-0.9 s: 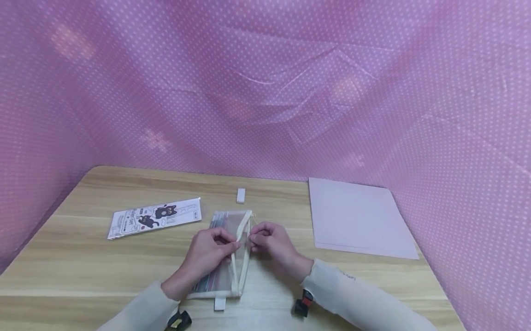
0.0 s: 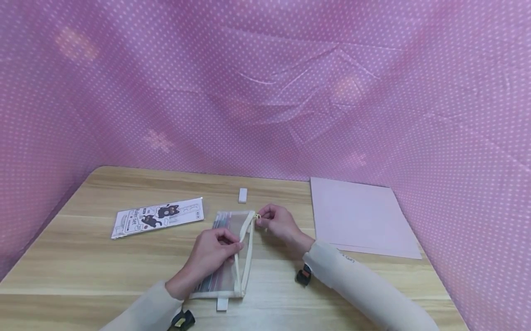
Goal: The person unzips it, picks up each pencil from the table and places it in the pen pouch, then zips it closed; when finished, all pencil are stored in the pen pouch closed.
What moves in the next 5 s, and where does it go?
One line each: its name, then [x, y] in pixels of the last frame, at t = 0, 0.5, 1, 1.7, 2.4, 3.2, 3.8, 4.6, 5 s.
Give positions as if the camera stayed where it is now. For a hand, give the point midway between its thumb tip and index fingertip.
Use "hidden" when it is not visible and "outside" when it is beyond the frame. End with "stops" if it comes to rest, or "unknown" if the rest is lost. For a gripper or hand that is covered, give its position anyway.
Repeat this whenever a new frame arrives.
clear mesh pen pouch with cream zipper: [227, 254] [226, 253] [226, 254] [226, 256] [230, 255] [230, 255] [231, 256] [234, 254] [240, 255]
left hand: [238, 243] [237, 222] [246, 210] [245, 211] [243, 208] [243, 209] [243, 209] [242, 207] [231, 204]
right hand: [254, 220] [254, 217] [255, 217] [255, 212] [254, 221] [254, 241] [253, 264] [258, 273] [266, 274]

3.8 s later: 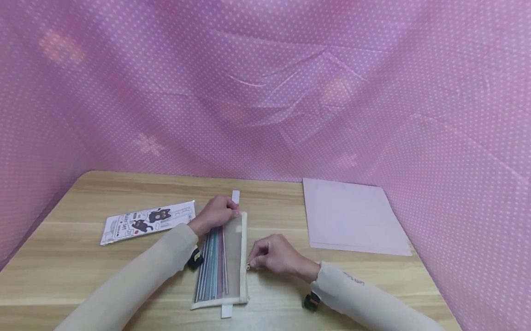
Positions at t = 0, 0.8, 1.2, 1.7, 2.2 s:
clear mesh pen pouch with cream zipper: [224, 258] [227, 257] [233, 257] [247, 249] [246, 255]
left hand: [236, 211] [235, 209] [223, 206] [213, 211] [204, 238]
right hand: [246, 266] [251, 276] [260, 276] [282, 243] [279, 233]

